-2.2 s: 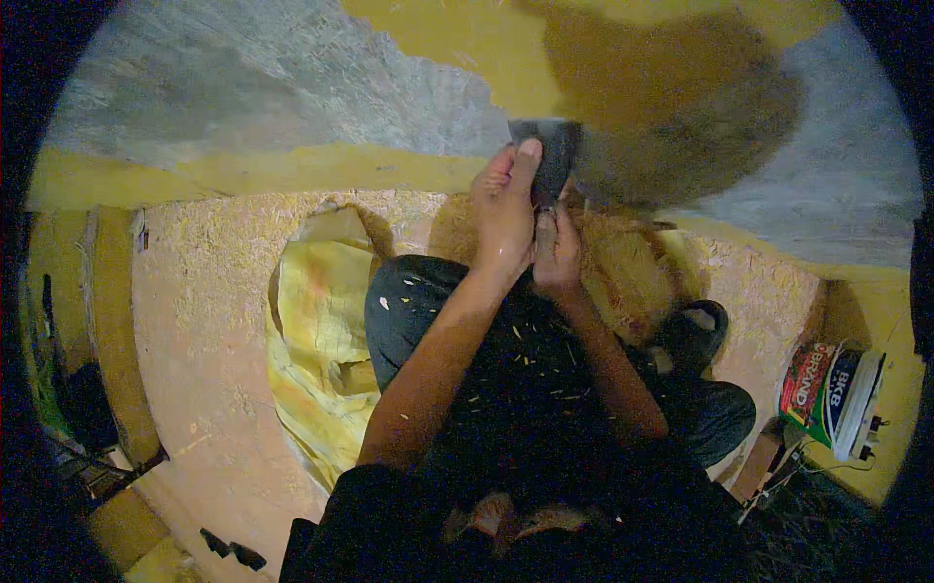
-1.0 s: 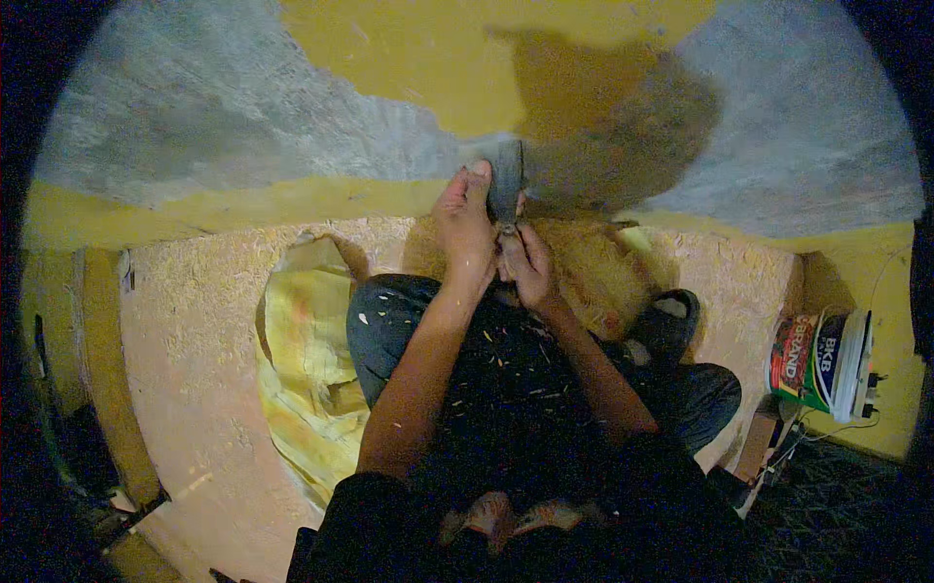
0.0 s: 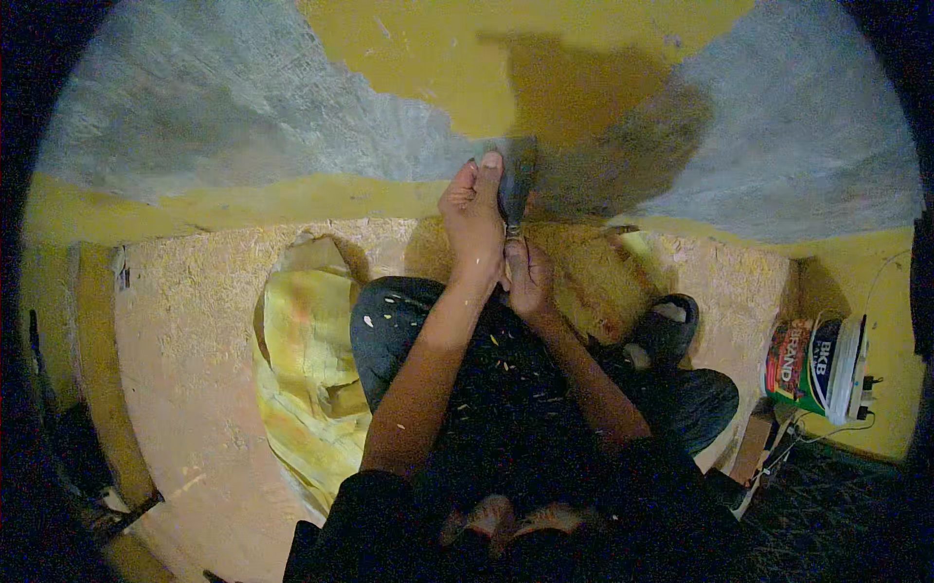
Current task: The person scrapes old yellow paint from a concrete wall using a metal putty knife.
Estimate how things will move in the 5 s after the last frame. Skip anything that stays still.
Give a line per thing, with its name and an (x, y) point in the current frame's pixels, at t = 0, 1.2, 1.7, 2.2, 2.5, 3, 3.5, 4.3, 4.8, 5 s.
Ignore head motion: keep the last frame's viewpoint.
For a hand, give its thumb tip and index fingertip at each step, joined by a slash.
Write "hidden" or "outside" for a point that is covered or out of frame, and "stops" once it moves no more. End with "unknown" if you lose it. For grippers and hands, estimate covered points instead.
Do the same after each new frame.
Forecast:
metal putty knife: (515, 176) (511, 186) (518, 172) (510, 168) (503, 168) (469, 175) (469, 169) (469, 168) (475, 165) (487, 148)
left hand: (497, 162)/(508, 179) (489, 163)/(501, 179) (497, 154)/(511, 176) (490, 149)/(499, 176) (485, 141)/(492, 173) (456, 175)/(467, 186) (456, 162)/(469, 174) (457, 163)/(469, 177) (458, 151)/(476, 173) (476, 134)/(492, 164)
right hand: (513, 241)/(502, 258) (507, 244)/(502, 262) (512, 241)/(504, 264) (511, 228)/(504, 256) (493, 243)/(498, 248) (446, 243)/(445, 214) (427, 251)/(428, 220) (445, 241)/(444, 220) (442, 239)/(444, 220) (457, 228)/(462, 211)

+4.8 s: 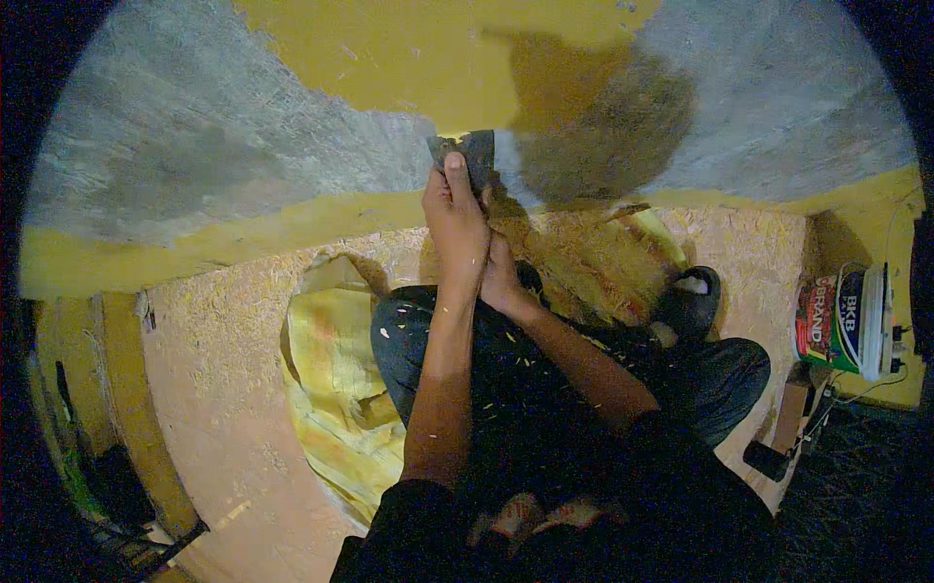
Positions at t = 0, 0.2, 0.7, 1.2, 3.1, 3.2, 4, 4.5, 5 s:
metal putty knife: (474, 163) (483, 144) (478, 161) (476, 140) (515, 177) (512, 169) (484, 140) (490, 170) (493, 167)
left hand: (454, 151)/(476, 170) (467, 132)/(488, 159) (457, 155)/(475, 181) (461, 133)/(476, 156) (503, 162)/(505, 192) (498, 162)/(501, 192) (464, 130)/(485, 147) (469, 174)/(480, 197) (474, 161)/(486, 191)
right hand: (454, 240)/(454, 221) (467, 228)/(470, 210) (461, 245)/(457, 235) (457, 223)/(459, 203) (503, 244)/(495, 234) (504, 241)/(494, 232) (464, 229)/(462, 214) (488, 234)/(480, 218) (491, 227)/(480, 232)

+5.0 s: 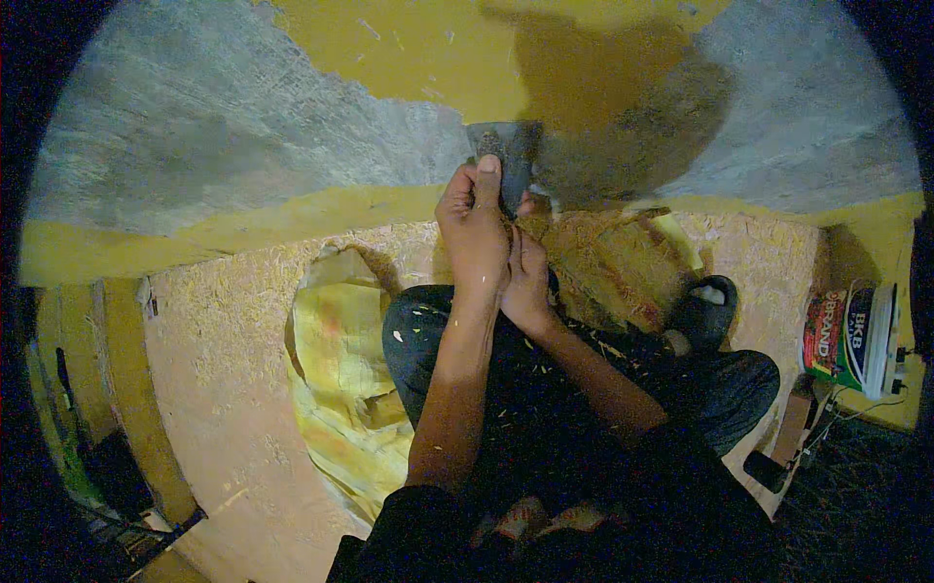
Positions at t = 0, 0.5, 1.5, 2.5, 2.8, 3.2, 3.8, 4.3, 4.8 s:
left hand: (492, 158)/(503, 190) (485, 156)/(497, 187) (494, 161)/(508, 182) (494, 152)/(504, 182) (489, 153)/(497, 185) (481, 160)/(483, 200) (480, 142)/(489, 182) (485, 135)/(496, 175) (488, 134)/(494, 175)
right hand: (505, 228)/(492, 232) (499, 233)/(485, 228) (514, 233)/(500, 229) (502, 233)/(504, 219) (505, 222)/(495, 223) (499, 238)/(488, 230) (490, 239)/(489, 218) (499, 215)/(500, 204) (495, 215)/(489, 214)

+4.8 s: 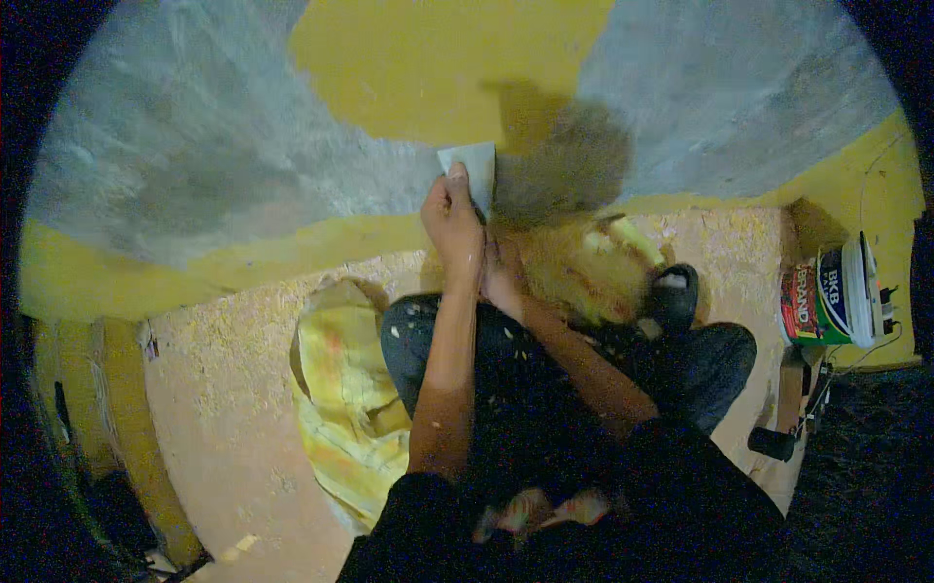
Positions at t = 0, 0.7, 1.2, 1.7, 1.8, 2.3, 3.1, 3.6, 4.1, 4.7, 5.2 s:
metal putty knife: (477, 176) (466, 168) (474, 167) (468, 175) (470, 174) (466, 175) (470, 186) (470, 156) (482, 179) (475, 171) (503, 191)
left hand: (456, 162)/(464, 195) (445, 165)/(458, 191) (452, 156)/(468, 185) (444, 163)/(469, 175) (446, 159)/(469, 169) (442, 156)/(462, 177) (442, 172)/(468, 186) (450, 147)/(466, 173) (458, 162)/(477, 185) (454, 156)/(471, 178) (485, 175)/(495, 194)
right hand: (470, 235)/(465, 237) (475, 235)/(469, 225) (474, 244)/(471, 244) (474, 231)/(466, 249) (476, 231)/(466, 243) (465, 237)/(455, 252) (476, 239)/(465, 253) (470, 242)/(472, 239) (470, 260)/(474, 239) (480, 239)/(473, 243) (504, 240)/(498, 264)

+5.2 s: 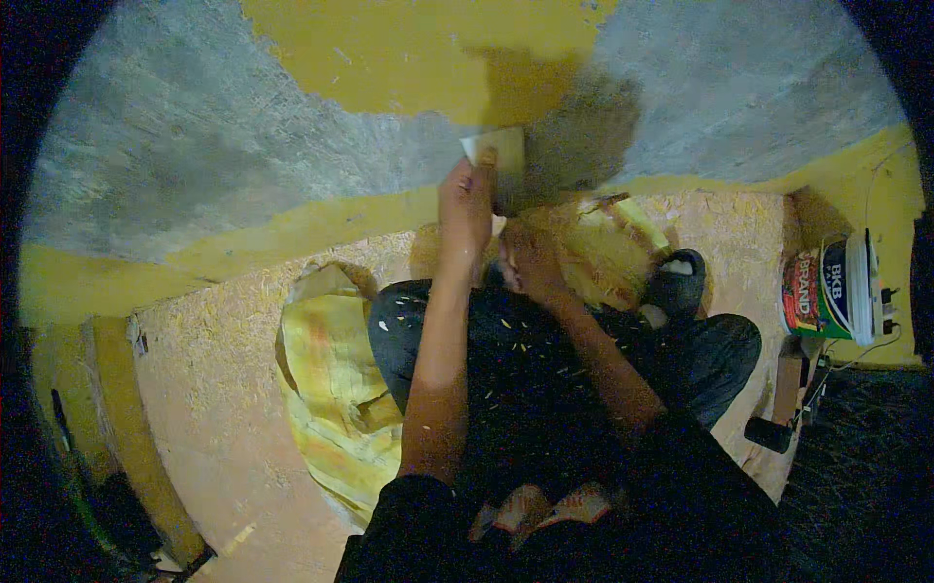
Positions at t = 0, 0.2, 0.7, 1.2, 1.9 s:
metal putty knife: (502, 168) (512, 173) (525, 168) (502, 162) (499, 176)
left hand: (481, 150)/(493, 171) (500, 164)/(508, 180) (517, 161)/(515, 182) (496, 155)/(503, 161) (504, 177)/(511, 177)
right hand: (502, 221)/(496, 247) (516, 238)/(513, 243) (518, 220)/(515, 242) (513, 216)/(497, 207) (512, 242)/(497, 236)

